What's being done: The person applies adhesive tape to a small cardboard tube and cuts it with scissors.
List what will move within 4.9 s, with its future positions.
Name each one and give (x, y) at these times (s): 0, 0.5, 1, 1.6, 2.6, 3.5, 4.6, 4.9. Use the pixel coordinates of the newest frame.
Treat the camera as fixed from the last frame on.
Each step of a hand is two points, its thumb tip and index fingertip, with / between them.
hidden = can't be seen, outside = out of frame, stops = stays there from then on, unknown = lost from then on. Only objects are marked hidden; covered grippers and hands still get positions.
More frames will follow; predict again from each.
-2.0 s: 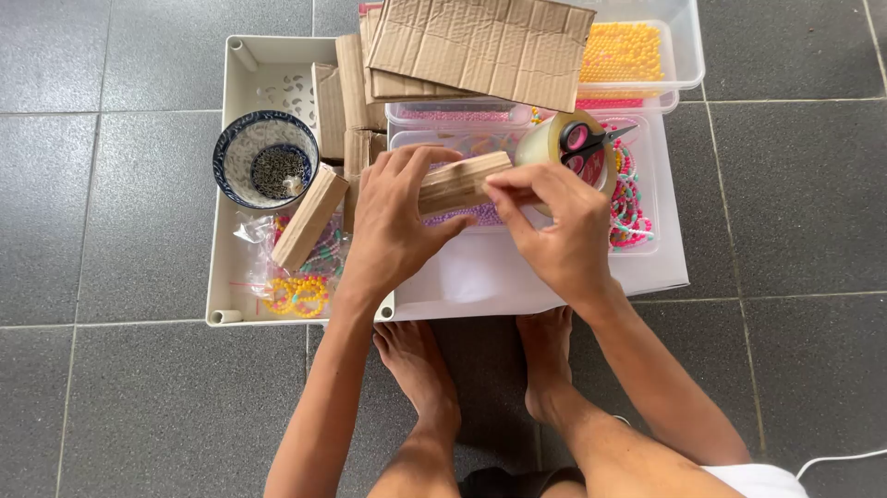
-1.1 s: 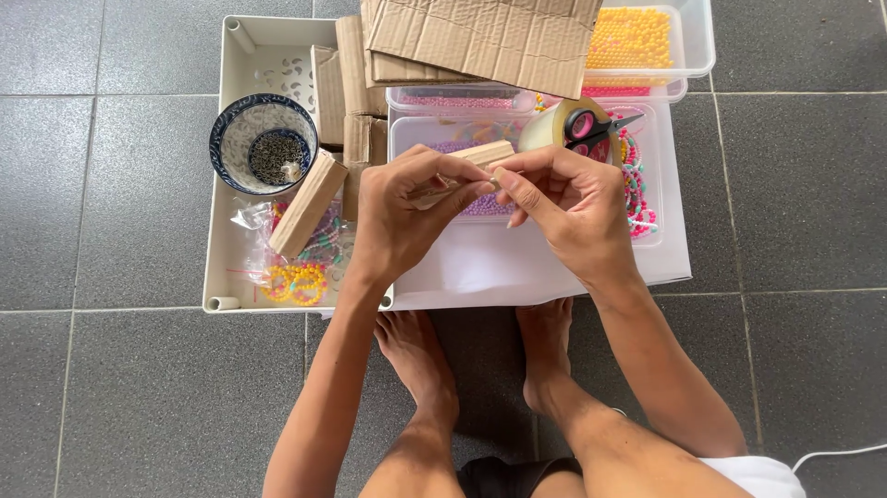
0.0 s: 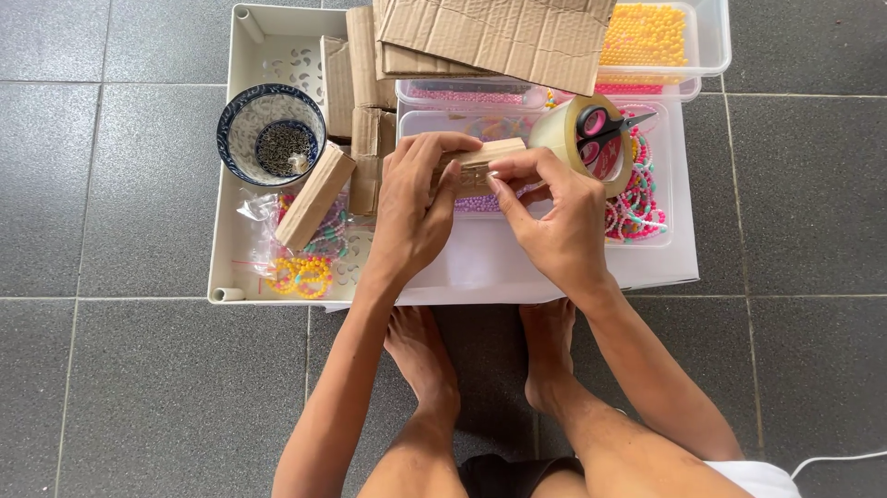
left hand: (457, 164)/(479, 150) (468, 162)/(477, 156) (476, 159)/(473, 164) (476, 159)/(471, 163) (474, 159)/(472, 160) (468, 168)/(476, 158) (464, 167)/(482, 172) (467, 166)/(496, 152)
right hand: (495, 177)/(495, 167) (487, 172)/(490, 156) (488, 175)/(490, 159) (484, 172)/(488, 156) (490, 169)/(497, 176) (501, 179)/(496, 163) (496, 207)/(485, 182) (498, 201)/(487, 176)

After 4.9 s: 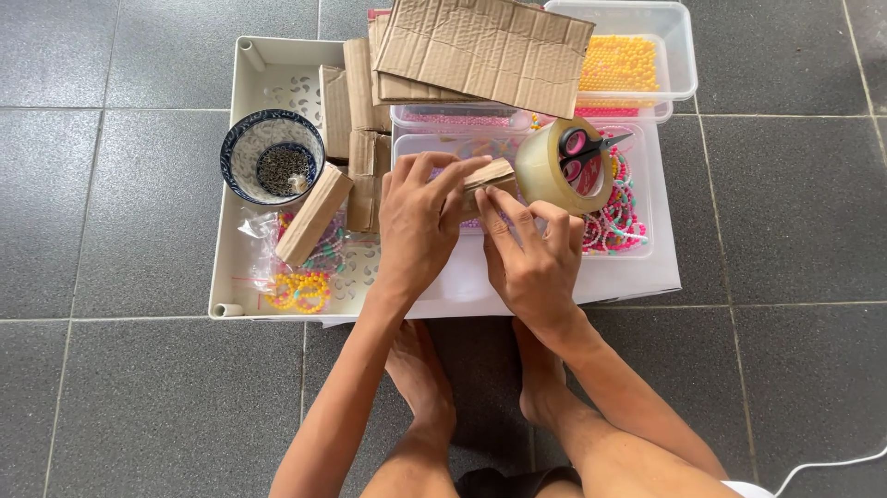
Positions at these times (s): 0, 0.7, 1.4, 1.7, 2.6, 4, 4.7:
left hand: (460, 183)/(487, 169) (488, 177)/(473, 177) (485, 175)/(476, 169) (470, 172)/(473, 165) (469, 197)/(485, 195) (456, 204)/(478, 197) (457, 204)/(477, 191)

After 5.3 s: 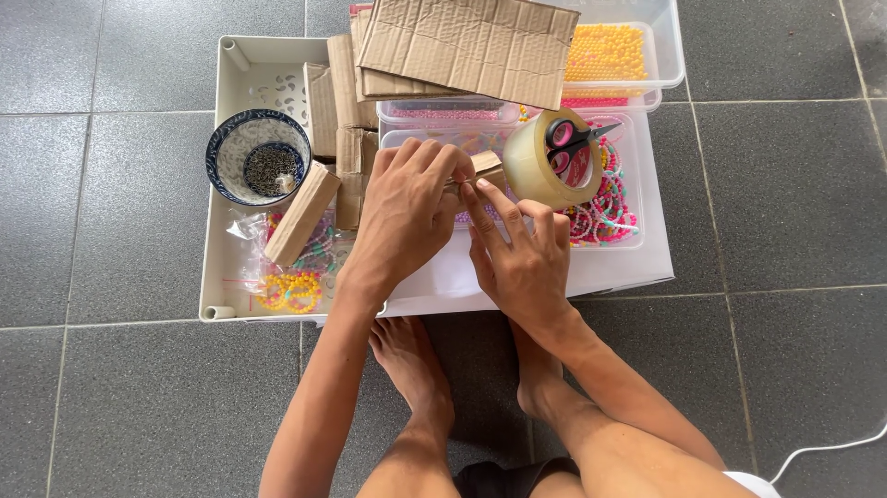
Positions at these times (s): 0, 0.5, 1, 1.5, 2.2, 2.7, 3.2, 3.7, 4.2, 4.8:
left hand: (443, 200)/(461, 183) (444, 199)/(465, 190) (442, 197)/(461, 193) (445, 199)/(467, 184) (460, 196)/(460, 163) (468, 189)/(481, 177) (467, 192)/(476, 163) (459, 196)/(477, 165) (463, 197)/(473, 159) (464, 200)/(468, 157)
right hand: (478, 225)/(459, 187) (478, 226)/(465, 193) (478, 225)/(463, 191) (477, 225)/(460, 188) (482, 220)/(471, 191) (479, 219)/(472, 184) (476, 206)/(471, 181) (460, 196)/(463, 190) (474, 186)/(475, 179) (477, 199)/(469, 180)

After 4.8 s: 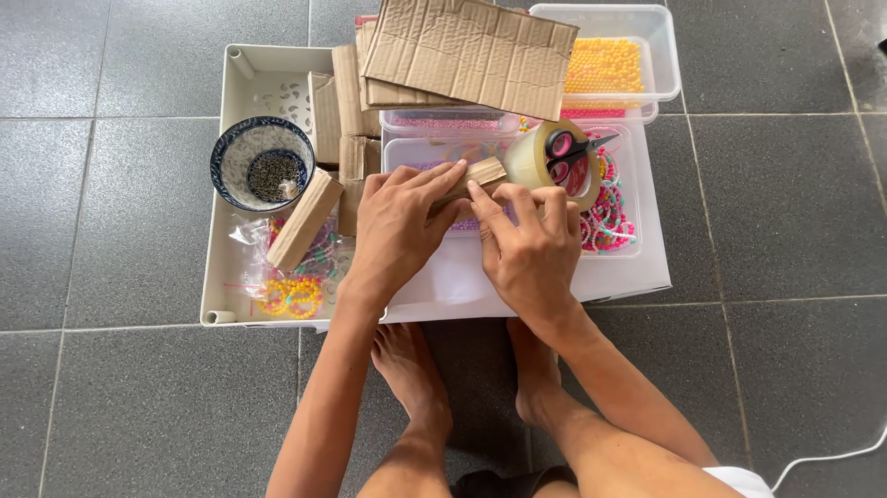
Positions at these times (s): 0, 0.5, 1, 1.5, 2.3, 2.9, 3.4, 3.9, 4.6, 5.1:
left hand: (464, 207)/(468, 165) (462, 208)/(469, 165) (459, 189)/(469, 156) (474, 195)/(487, 151) (477, 219)/(483, 133) (486, 206)/(476, 168) (484, 201)/(471, 180) (476, 182)/(471, 180) (467, 171)/(463, 173) (469, 168)/(463, 173)
right hand: (478, 206)/(470, 187) (479, 209)/(468, 186) (479, 208)/(464, 179) (483, 191)/(483, 188) (527, 167)/(543, 147) (537, 173)/(564, 165) (490, 180)/(485, 166) (486, 200)/(488, 172) stops

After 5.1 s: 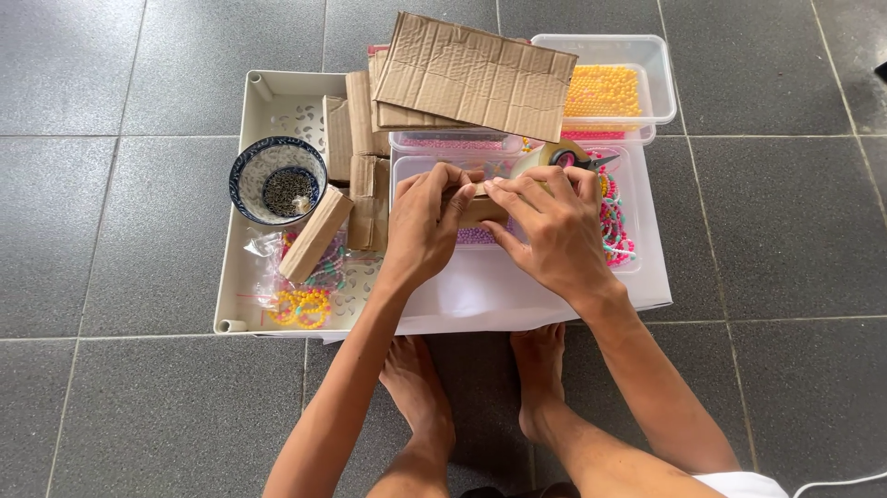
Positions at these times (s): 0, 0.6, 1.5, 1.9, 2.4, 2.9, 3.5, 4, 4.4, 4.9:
left hand: (474, 188)/(469, 192) (488, 194)/(485, 196) (485, 185)/(484, 168) (471, 173)/(453, 159) (488, 177)/(469, 157) (488, 169)/(494, 157) (487, 169)/(489, 180) (494, 177)/(491, 175) (485, 185)/(489, 180) (486, 185)/(494, 182)
right hand: (489, 221)/(489, 190) (485, 200)/(487, 192) (483, 174)/(491, 166) (481, 176)/(467, 164) (490, 182)/(494, 171) (503, 178)/(510, 168) (504, 173)/(508, 162) (506, 167)/(497, 163) (502, 179)/(514, 163) (507, 173)/(514, 159)

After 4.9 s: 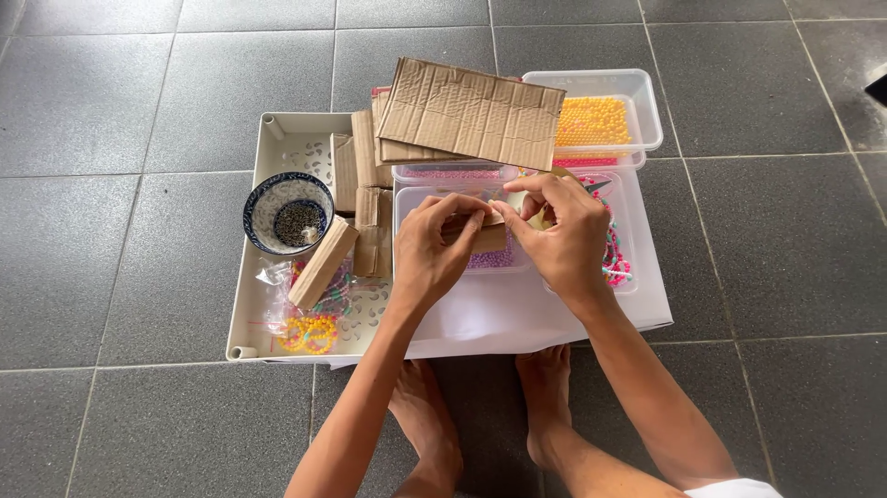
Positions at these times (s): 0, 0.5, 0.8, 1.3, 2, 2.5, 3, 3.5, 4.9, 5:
black and pink scissors: (572, 194) (572, 194) (572, 194) (562, 209) (571, 193) stops
left hand: (482, 213)/(489, 210) (475, 229)/(487, 213) (464, 234)/(480, 208) (505, 233)/(513, 193) (527, 215)/(525, 202) (525, 204)/(522, 213) (519, 202)/(519, 210) (521, 205)/(522, 201) (511, 197)/(512, 193) (512, 196)/(512, 193)
right hand: (500, 202)/(506, 188) (486, 218)/(494, 206) (488, 234)/(490, 202) (530, 212)/(538, 193) (545, 207)/(547, 218) (530, 217)/(546, 235) (532, 217)/(542, 229) (537, 218)/(543, 231) stops

